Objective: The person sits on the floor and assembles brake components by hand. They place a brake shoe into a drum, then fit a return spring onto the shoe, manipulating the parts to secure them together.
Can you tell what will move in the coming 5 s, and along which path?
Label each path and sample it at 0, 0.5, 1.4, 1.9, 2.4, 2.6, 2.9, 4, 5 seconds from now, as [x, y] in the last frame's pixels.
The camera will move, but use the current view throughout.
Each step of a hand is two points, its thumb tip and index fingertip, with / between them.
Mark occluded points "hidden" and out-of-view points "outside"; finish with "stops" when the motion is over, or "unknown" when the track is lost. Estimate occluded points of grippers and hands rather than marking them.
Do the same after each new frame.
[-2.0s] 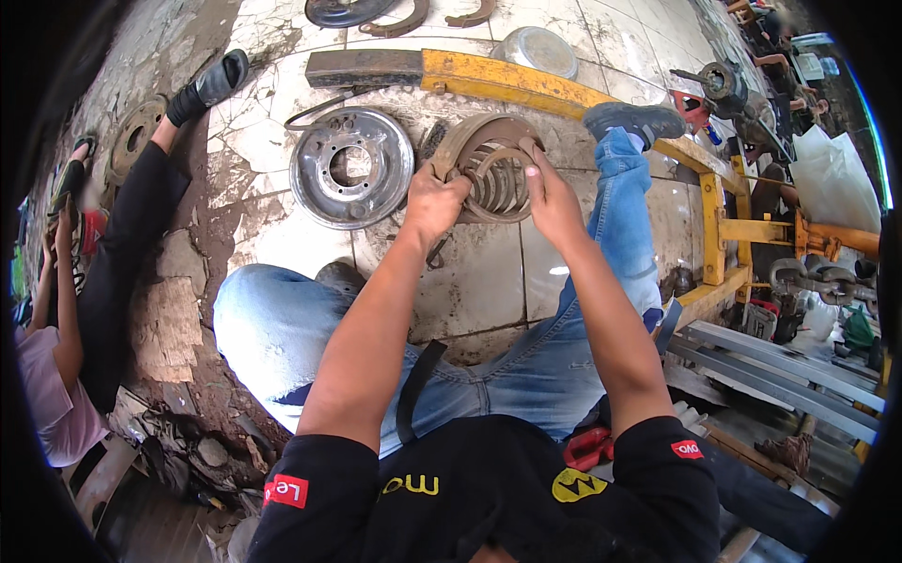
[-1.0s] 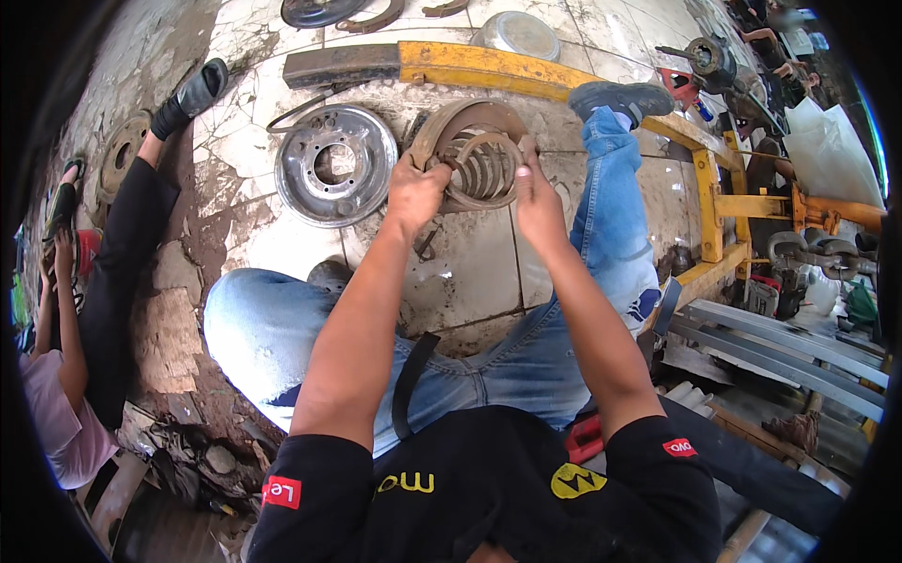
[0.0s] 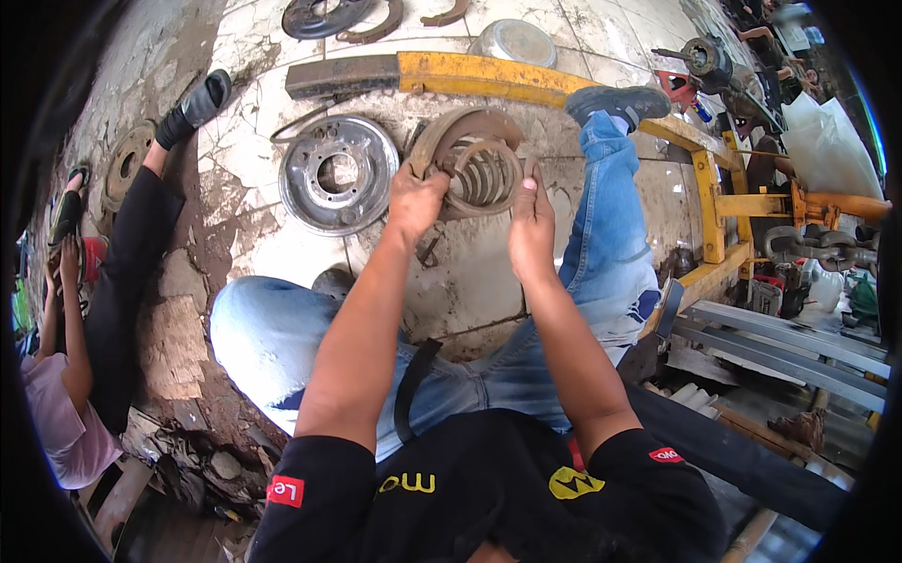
piece of reddish-brown sandpaper: [530, 167] [515, 174] [499, 170] [483, 186] [493, 174] [491, 180] [514, 162] [506, 156] [493, 191]
right hand: [532, 174]/[527, 165] [503, 227]/[494, 192] [477, 228]/[476, 192] [487, 228]/[482, 192] [495, 228]/[490, 191] [497, 233]/[491, 197] [505, 225]/[498, 189] [498, 202]/[491, 178] [476, 229]/[472, 195]

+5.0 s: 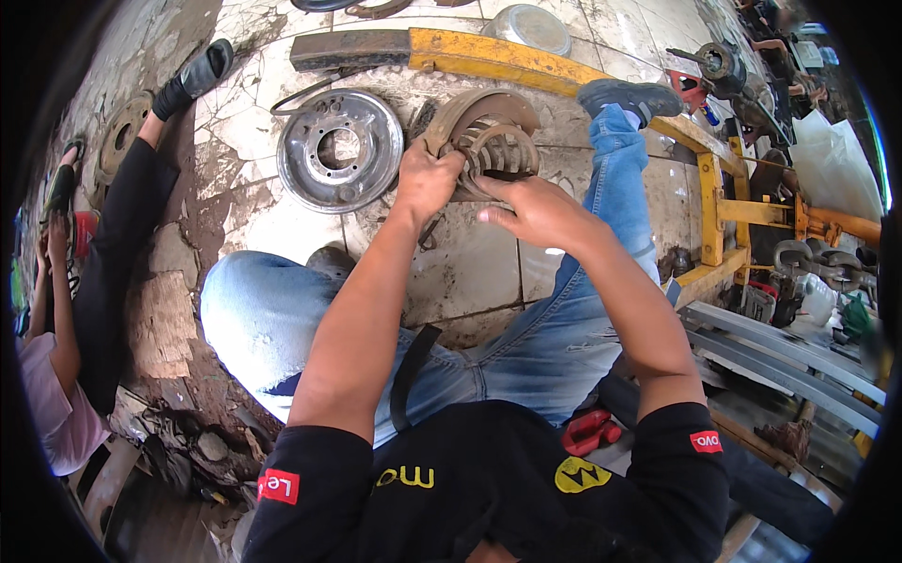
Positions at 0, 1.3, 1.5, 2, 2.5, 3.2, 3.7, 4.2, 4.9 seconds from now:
curved brake shoe: [471, 103] [463, 101] [465, 100] [466, 105] [468, 102] [475, 100] [463, 97] [458, 97] [451, 110]
piece of reddish-brown sandpaper: [502, 179] [496, 179] [501, 181] [518, 172] [517, 158] [499, 168] [485, 175] [524, 149] [498, 181]
left hand: [455, 154]/[449, 142] [456, 153]/[447, 141] [457, 152]/[447, 139] [464, 151]/[453, 139] [469, 149]/[463, 136] [470, 146]/[458, 129] [462, 145]/[451, 130] [464, 143]/[452, 129] [467, 138]/[454, 133]
right hand: [482, 216]/[479, 181] [472, 199]/[485, 182] [479, 200]/[493, 183] [492, 234]/[509, 178] [494, 234]/[512, 173] [485, 229]/[530, 206] [468, 220]/[491, 179] [521, 196]/[517, 170] [487, 201]/[493, 180]

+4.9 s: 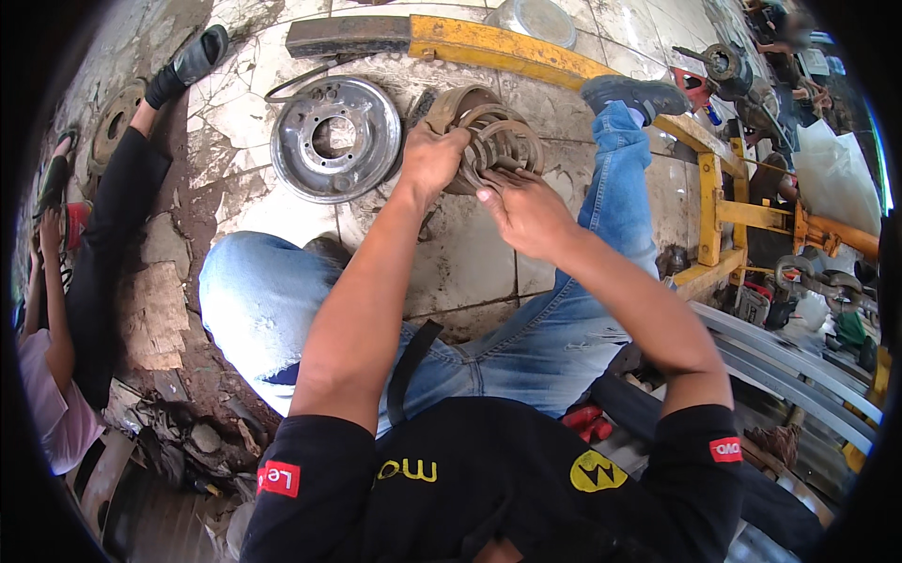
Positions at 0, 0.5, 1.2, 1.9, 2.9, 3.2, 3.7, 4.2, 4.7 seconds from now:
curved brake shoe: [454, 101] [338, 86] [323, 144] [338, 146] stops
piece of reddish-brown sandpaper: [499, 175] [501, 168] [489, 167] [509, 175] [537, 162] [541, 161] [511, 110] [513, 107] [527, 110]
left hand: [468, 129]/[455, 124] [332, 122]/[346, 123] [384, 121]/[360, 136] [466, 120]/[453, 130] [463, 116]/[458, 125] [471, 117]/[457, 118] [465, 118]/[459, 127] [465, 117]/[458, 130] [465, 114]/[456, 122]
right hand: [487, 195]/[493, 174] [489, 184]/[492, 164] [474, 175]/[477, 158] [493, 201]/[495, 174] [551, 190]/[553, 158] [504, 196]/[524, 156] [486, 143]/[498, 103] [498, 126]/[495, 101] [529, 118]/[518, 112]

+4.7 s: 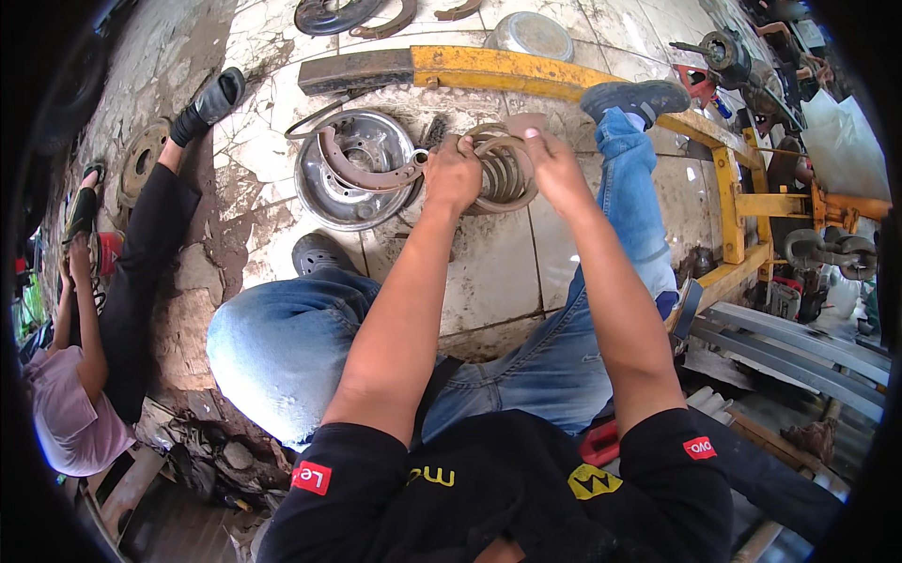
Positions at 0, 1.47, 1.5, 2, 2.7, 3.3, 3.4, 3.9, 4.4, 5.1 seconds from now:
piece of reddish-brown sandpaper: [526, 127] [502, 215] [509, 211] [528, 186] [521, 164] [511, 208] [534, 167] [505, 210] [530, 155] [530, 176]
left hand: [468, 137]/[462, 146] [468, 130]/[463, 148] [469, 130]/[464, 149] [474, 133]/[466, 148] [436, 134]/[443, 147] [446, 130]/[452, 144] stops
right hand: [528, 135]/[519, 130] [543, 195]/[510, 182] [546, 191]/[514, 177] [560, 192]/[528, 173] [554, 166]/[525, 148] [541, 184]/[508, 172] [565, 167]/[535, 150] [548, 173]/[510, 166] [571, 137]/[520, 131] [569, 152]/[530, 150]

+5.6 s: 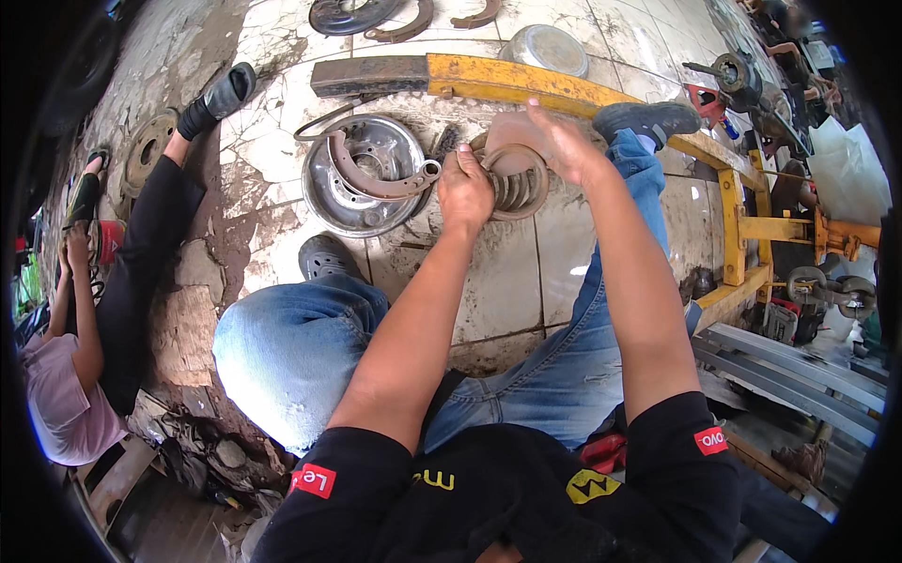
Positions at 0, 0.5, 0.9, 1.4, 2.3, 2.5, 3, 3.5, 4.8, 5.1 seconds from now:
rusty coil spring: [510, 180] [503, 181] [504, 176] [494, 193] [476, 216] [467, 205] [461, 198] [454, 182] [492, 203] [489, 205]
piece of reddish-brown sandpaper: [513, 135] [502, 131] [522, 136] [563, 161] [506, 166] [492, 216] [490, 240] [493, 202] [517, 215] [506, 248]
left hand: [465, 145]/[469, 161] [462, 146]/[468, 160] [463, 145]/[468, 161] [471, 145]/[468, 158] [482, 162]/[457, 181] [470, 152]/[446, 176] [447, 142]/[429, 170] [403, 147]/[408, 178] [447, 136]/[450, 159] [447, 149]/[456, 168]
right hand: [537, 101]/[517, 119] [517, 121]/[505, 141] [533, 144]/[521, 152] [581, 157]/[565, 164] [528, 146]/[482, 158] [527, 176]/[484, 183] [523, 195]/[482, 196] [528, 186]/[485, 175] [545, 196]/[527, 188] [523, 227]/[501, 216]

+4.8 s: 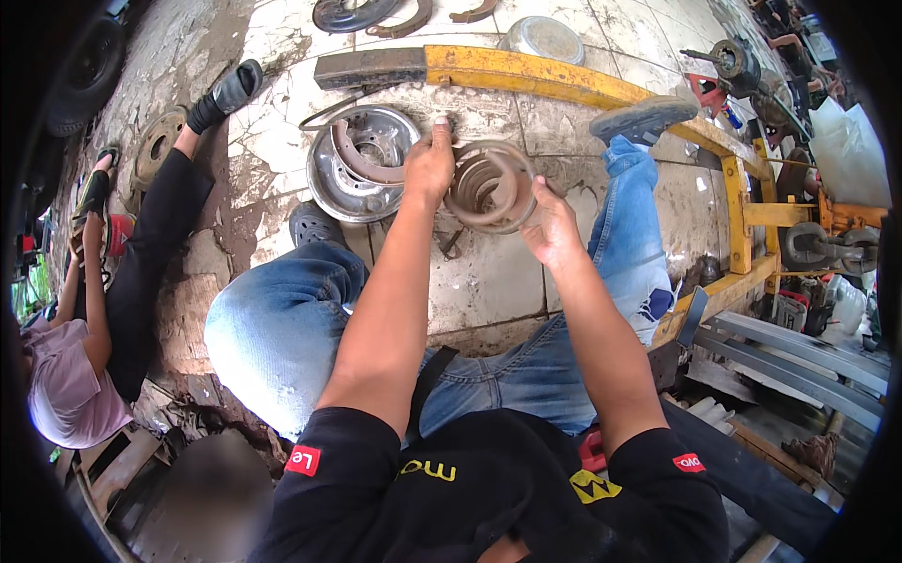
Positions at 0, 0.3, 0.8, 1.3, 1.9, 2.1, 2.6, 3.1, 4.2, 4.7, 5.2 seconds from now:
rusty coil spring: [489, 184] [486, 186] [476, 201] [485, 207] [469, 198] [477, 197] [458, 184] [463, 177] [459, 169] [461, 165] [470, 156]
piece of reddish-brown sandpaper: [513, 194] [502, 226] [494, 211] [510, 169] [482, 227] [509, 173] [461, 227] [495, 175] [500, 181] [486, 193] [499, 170]
left hand: [441, 120]/[447, 144] [443, 133]/[453, 152] [459, 137]/[451, 149] [477, 146]/[468, 155] [455, 139]/[441, 154] [455, 138]/[441, 151] [393, 147]/[393, 154] [403, 149]/[404, 155] [410, 143]/[421, 152] [404, 153]/[424, 157] [412, 150]/[428, 154]
right hand: [539, 175]/[522, 168] [517, 204]/[497, 196] [533, 164]/[485, 173] [537, 141]/[491, 148] [522, 181]/[478, 184] [542, 160]/[494, 154] [504, 185]/[463, 183] [517, 145]/[489, 150] [530, 164]/[490, 155] [525, 171]/[491, 160] [527, 154]/[496, 145]

